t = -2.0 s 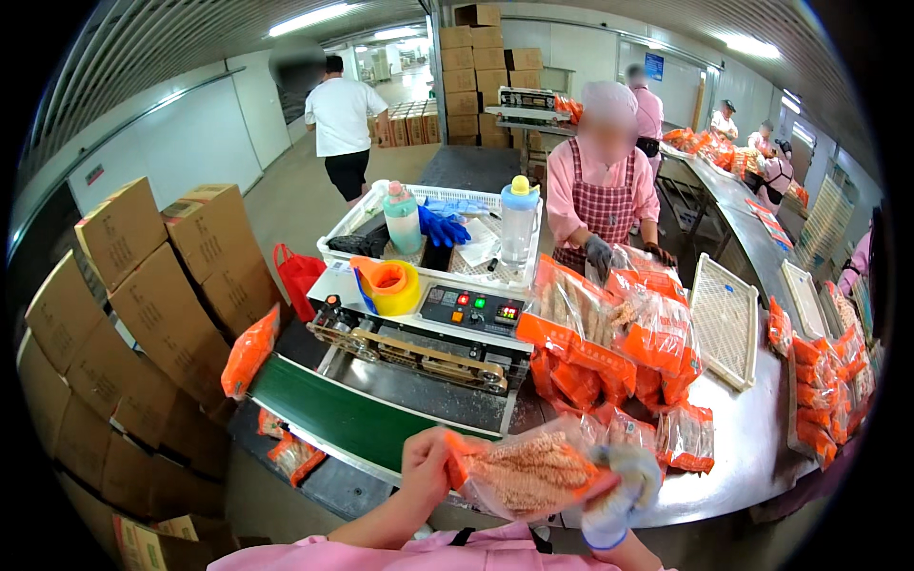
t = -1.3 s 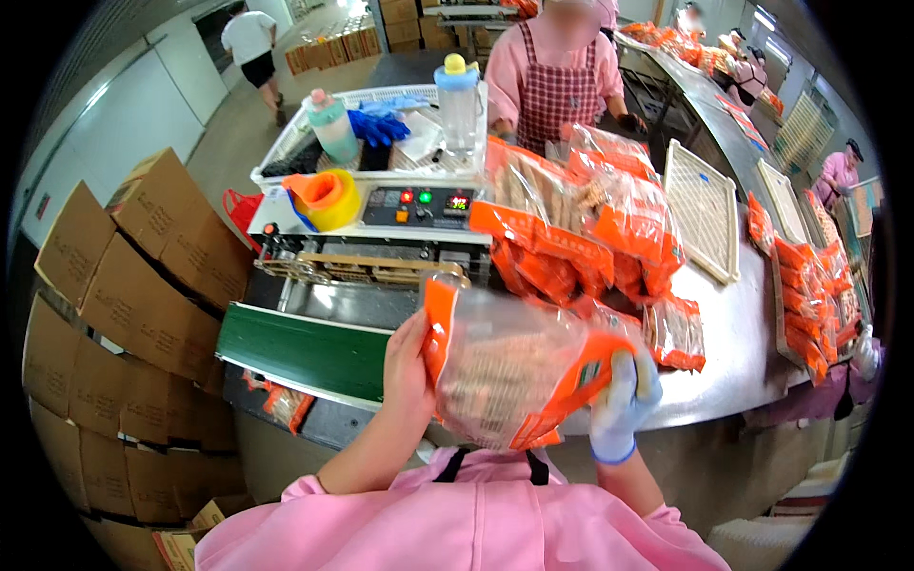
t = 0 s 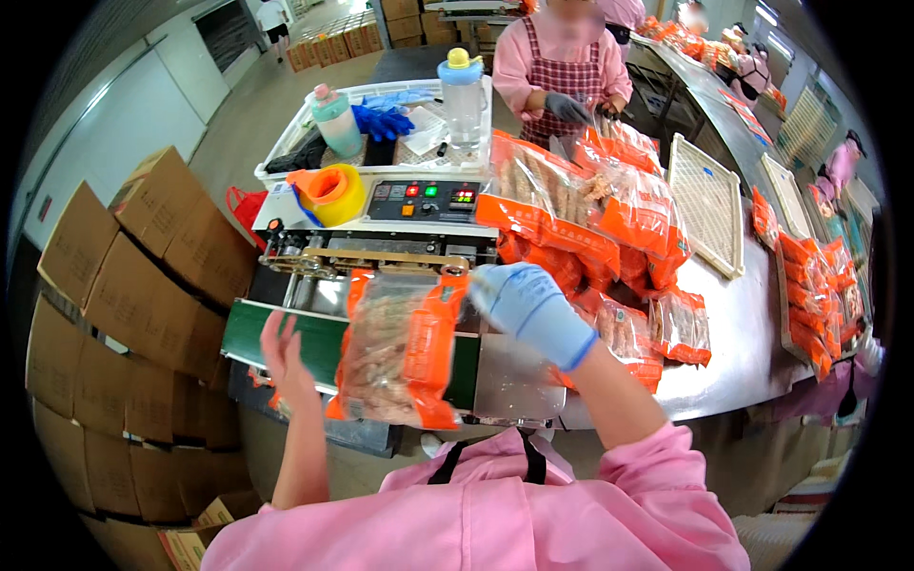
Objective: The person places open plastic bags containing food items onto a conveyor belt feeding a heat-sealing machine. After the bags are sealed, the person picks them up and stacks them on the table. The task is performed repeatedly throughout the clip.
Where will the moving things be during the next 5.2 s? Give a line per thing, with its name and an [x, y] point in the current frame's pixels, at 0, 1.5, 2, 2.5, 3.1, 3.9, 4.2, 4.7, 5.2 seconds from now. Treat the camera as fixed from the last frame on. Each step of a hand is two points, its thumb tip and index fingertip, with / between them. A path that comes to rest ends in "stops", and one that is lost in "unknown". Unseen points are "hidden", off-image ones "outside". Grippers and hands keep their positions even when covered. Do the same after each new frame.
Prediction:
orange and clear food bag: [398, 348] [271, 314] hidden hidden hidden hidden hidden hidden hidden
orange and clear food bag: hidden [709, 278] [794, 289] [542, 350] [545, 365] [444, 351] [402, 345] [339, 330] [270, 318]
orange and clear food bag: [680, 325] [680, 325] [680, 325] [680, 325] [680, 325] [680, 325] [680, 325] [685, 327] [616, 349]
left hand: [295, 338]/[278, 314] [332, 370]/[315, 348] [488, 348]/[477, 307] [431, 319]/[439, 302] [482, 299]/[493, 304] [388, 285]/[395, 291] [321, 311]/[311, 294] [324, 339]/[306, 311] [538, 351]/[533, 260]
right hand: [476, 291]/[487, 295] [682, 291]/[685, 282] [779, 278]/[768, 271] [631, 340]/[624, 330] [625, 303]/[617, 305] [514, 279]/[512, 285] [552, 284]/[551, 288] [680, 335]/[682, 330] [719, 329]/[711, 311]

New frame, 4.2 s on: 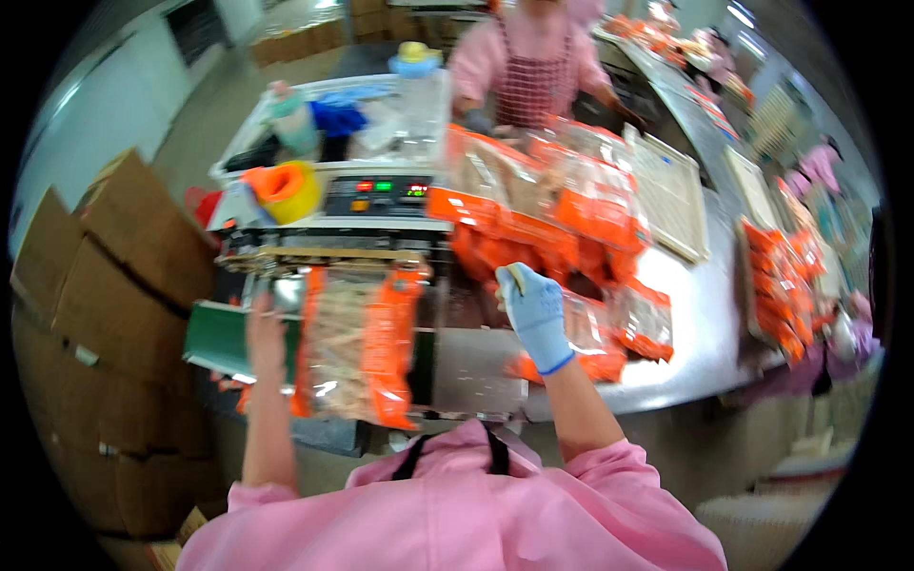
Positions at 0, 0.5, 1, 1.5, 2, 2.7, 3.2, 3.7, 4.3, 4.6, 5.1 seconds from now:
orange and clear food bag: [357, 344] [292, 332] [205, 322] [205, 322] [205, 322] hidden hidden hidden hidden hidden hidden
orange and clear food bag: [641, 318] [645, 314] [566, 340] [467, 348] [465, 362] [465, 369] [472, 353] [401, 349] [312, 340] [274, 338] [274, 338]
orange and clear food bag: [590, 337] [590, 337] [590, 337] [590, 337] [590, 337] [590, 337] [590, 337] [590, 337] [586, 334] [626, 317] [480, 356]
left hand: [274, 313]/[265, 297] [275, 341]/[256, 313] [481, 345]/[475, 252] [400, 337]/[401, 324] [361, 318]/[369, 322] [348, 321]/[371, 309] [414, 277]/[422, 283] [343, 272]/[353, 277] [252, 377]/[237, 357] [356, 326]/[350, 300] [394, 331]/[413, 321]
right hand: [503, 276]/[502, 280] [640, 322]/[642, 318] [677, 315]/[668, 298] [535, 347]/[554, 307] [571, 339]/[577, 328] [590, 362]/[590, 357] [550, 282]/[545, 284] [469, 271]/[466, 275] [562, 385]/[572, 364] [662, 319]/[656, 315] [596, 334]/[582, 327]

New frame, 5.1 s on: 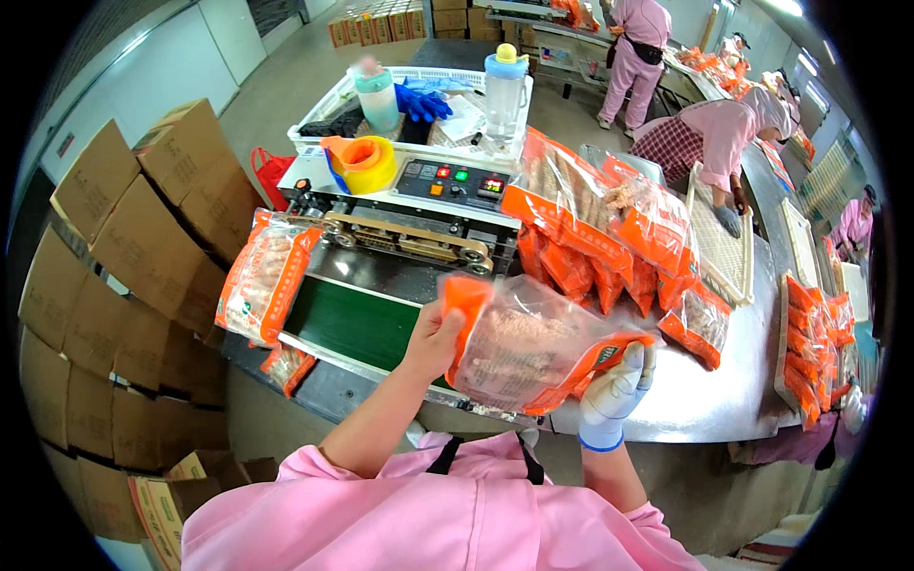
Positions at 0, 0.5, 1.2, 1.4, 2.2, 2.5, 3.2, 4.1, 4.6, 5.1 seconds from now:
orange and clear food bag: [536, 347] [540, 356] [469, 346] [444, 338] [325, 300] [293, 291] [293, 291] hidden hidden hidden
orange and clear food bag: [590, 354] [590, 354] [590, 354] [590, 354] [589, 350] [615, 325] [524, 336] [534, 355] [529, 358] [529, 361]
left hand: [458, 310]/[476, 305] [489, 279]/[516, 281] [426, 261]/[435, 269] [395, 256]/[406, 265] [323, 326]/[317, 306] [463, 316]/[453, 274] [466, 299]/[457, 292] [419, 321]/[452, 301] [409, 295]/[442, 289] [492, 277]/[497, 283]
right hand: [643, 347]/[631, 338] [639, 323]/[628, 322] [552, 292]/[547, 295] [524, 279]/[521, 279] [576, 360]/[581, 348] [685, 345]/[677, 337] [590, 339]/[597, 330] [611, 368]/[606, 338] [615, 373]/[604, 366] [613, 308]/[610, 307]

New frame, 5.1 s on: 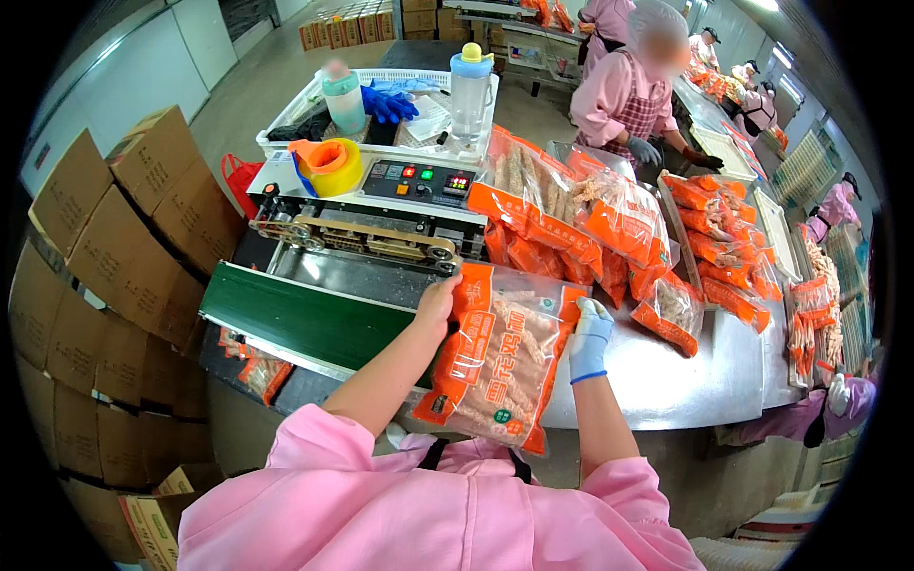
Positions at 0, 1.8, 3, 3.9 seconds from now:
orange and clear food bag: [500, 355] [289, 286] hidden hidden
orange and clear food bag: [668, 311] [706, 289] [562, 327] [491, 345]
left hand: [459, 275]/[464, 280] [354, 366]/[344, 343] [407, 298]/[437, 289] [446, 273]/[455, 279]
right hand: [582, 299]/[579, 298] [717, 310]/[715, 307] [613, 346]/[601, 332] [572, 283]/[567, 284]

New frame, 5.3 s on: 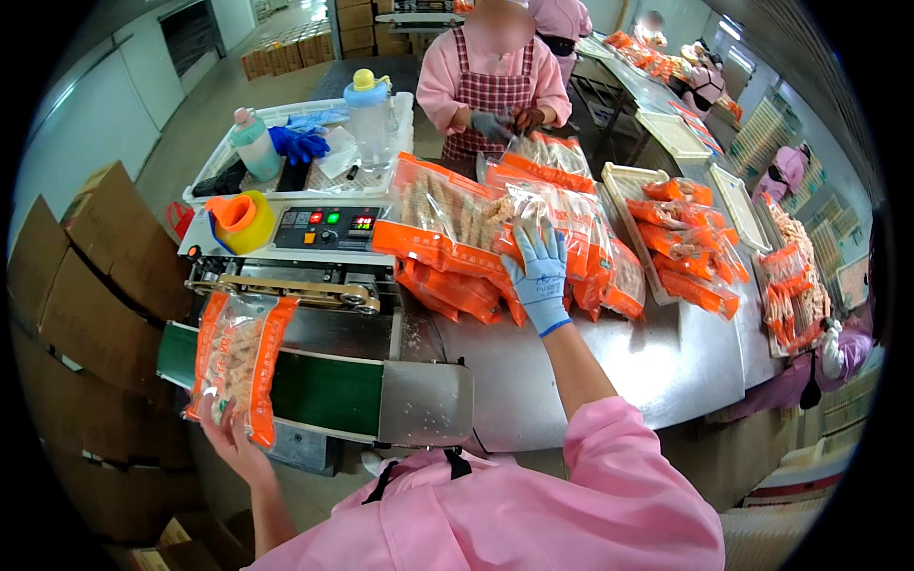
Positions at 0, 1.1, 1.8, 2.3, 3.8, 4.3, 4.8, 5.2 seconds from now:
orange and clear food bag: [240, 363] [126, 361] [126, 361] hidden hidden hidden hidden hidden
orange and clear food bag: [546, 228] [531, 247] [357, 431] [322, 432] [387, 393] [315, 384] [249, 371] [78, 350]
left hand: [237, 422]/[210, 400] [327, 403]/[292, 354] [316, 407]/[326, 374] [275, 373]/[274, 367] [348, 310]/[354, 313] [286, 310]/[289, 308] [223, 382]/[209, 359] [309, 327]/[284, 274]
right hand: [515, 256]/[525, 229] [653, 175]/[635, 156] [472, 391]/[461, 354] [478, 401]/[461, 383] [473, 306]/[469, 313] [399, 300]/[397, 308] [526, 233]/[534, 222] [664, 197]/[643, 178]

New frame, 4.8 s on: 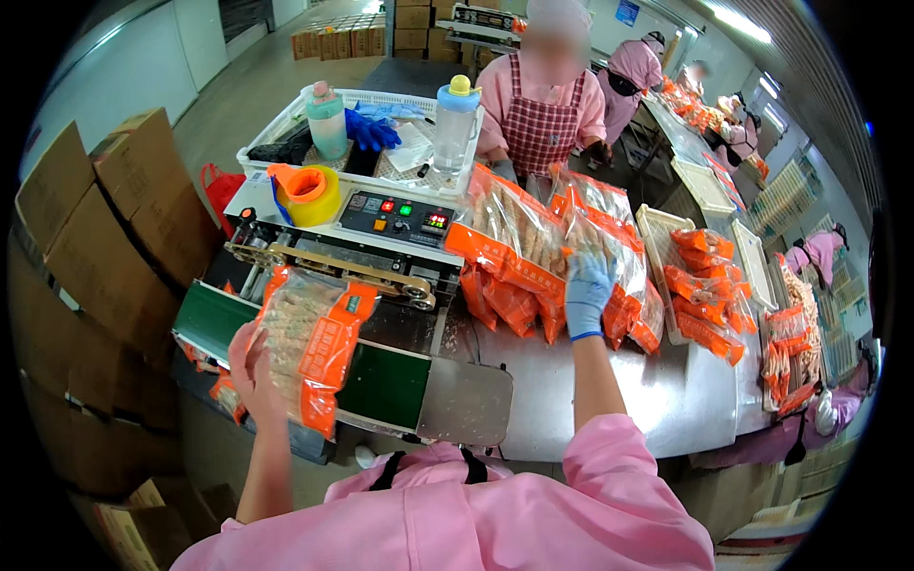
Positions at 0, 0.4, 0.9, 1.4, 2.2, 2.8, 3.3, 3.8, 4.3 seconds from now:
orange and clear food bag: [308, 347] [159, 289] [159, 289] [159, 289] hidden hidden hidden hidden hidden
orange and clear food bag: [600, 246] [621, 265] [504, 387] [480, 367] [475, 385] [407, 373] [329, 355] stops
orange and clear food bag: hidden hidden hidden hidden hidden hidden [599, 278] [604, 266] [538, 342]
left hand: [263, 354]/[252, 328] [397, 311]/[374, 255] [428, 343]/[431, 345] [386, 334]/[427, 328] [432, 310]/[439, 313] [362, 295]/[364, 296] [240, 342]/[227, 316] [297, 360]/[296, 338] [457, 328]/[444, 263]
right hand: [577, 258]/[585, 250] [714, 247]/[698, 230] [604, 375]/[580, 374] [582, 343]/[561, 347] [564, 337]/[555, 337] [483, 310]/[479, 313] [561, 331]/[563, 325] [588, 267]/[593, 260] [634, 343]/[623, 332]

